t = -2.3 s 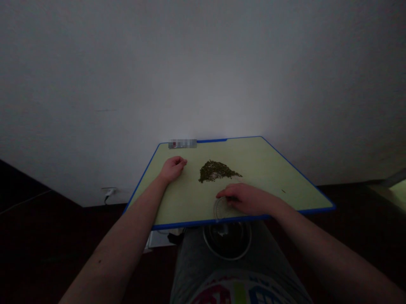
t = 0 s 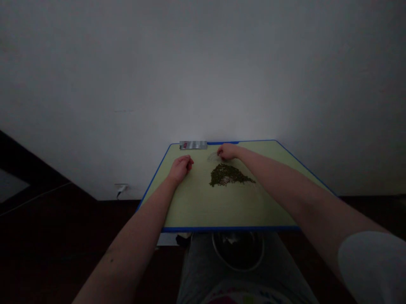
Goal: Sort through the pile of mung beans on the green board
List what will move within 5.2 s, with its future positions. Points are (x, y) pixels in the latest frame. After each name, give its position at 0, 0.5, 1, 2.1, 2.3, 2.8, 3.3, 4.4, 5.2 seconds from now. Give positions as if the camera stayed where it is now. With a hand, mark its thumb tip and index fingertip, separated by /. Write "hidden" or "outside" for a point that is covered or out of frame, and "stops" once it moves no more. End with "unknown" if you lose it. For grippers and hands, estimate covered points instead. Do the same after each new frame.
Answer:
clear plastic protractor: (214, 158) (205, 168) (204, 176) (216, 181) (219, 182) (219, 148) (216, 161) (209, 150) (224, 150)
pile of mung beans: (226, 175) (226, 175) (226, 178) (228, 184) (228, 185) (226, 179) stops
left hand: (190, 156)/(193, 163) (180, 153)/(185, 160) stops
right hand: (222, 156)/(218, 156) (212, 163)/(207, 164) (210, 170)/(205, 172) unknown

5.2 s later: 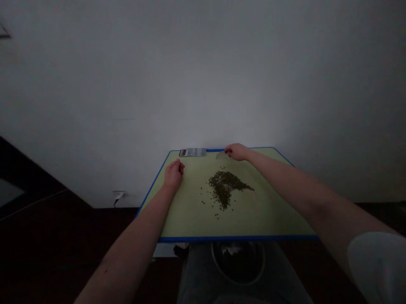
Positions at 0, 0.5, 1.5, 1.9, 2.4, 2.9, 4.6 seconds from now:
clear plastic protractor: (223, 156) (219, 169) (220, 166) (226, 162) (219, 170) (202, 177) (214, 165)
right hand: (228, 155)/(224, 155) (225, 166)/(221, 167) (226, 163)/(222, 164) (233, 160)/(230, 161) (227, 170)/(223, 169) (208, 172)/(204, 174) (220, 162)/(217, 163)

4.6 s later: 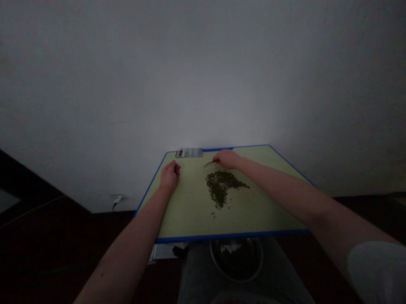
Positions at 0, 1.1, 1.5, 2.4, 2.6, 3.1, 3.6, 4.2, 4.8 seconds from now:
clear plastic protractor: (211, 165) (225, 166) (248, 181) (237, 201) (234, 203) (236, 216) (238, 222) (233, 208) (213, 212)
right hand: (216, 162)/(213, 162) (232, 164)/(230, 165) (258, 181)/(251, 176) (249, 201)/(238, 193) (245, 203)/(232, 195) (248, 211)/(234, 205) (247, 214)/(234, 210) (245, 205)/(233, 199) (223, 203)/(211, 201)

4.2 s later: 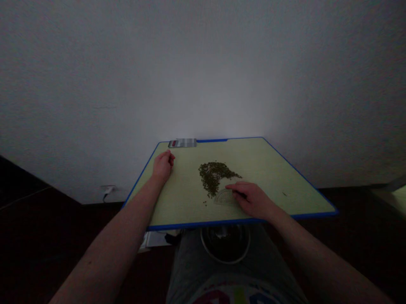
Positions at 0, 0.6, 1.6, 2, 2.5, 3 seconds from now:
clear plastic protractor: (224, 197) (205, 200) (222, 207) (223, 208) (216, 210) (230, 211)
right hand: (236, 194)/(225, 188) (215, 191)/(203, 190) (231, 198)/(219, 196) (232, 200)/(220, 198) (223, 198)/(210, 198) (237, 202)/(225, 202)

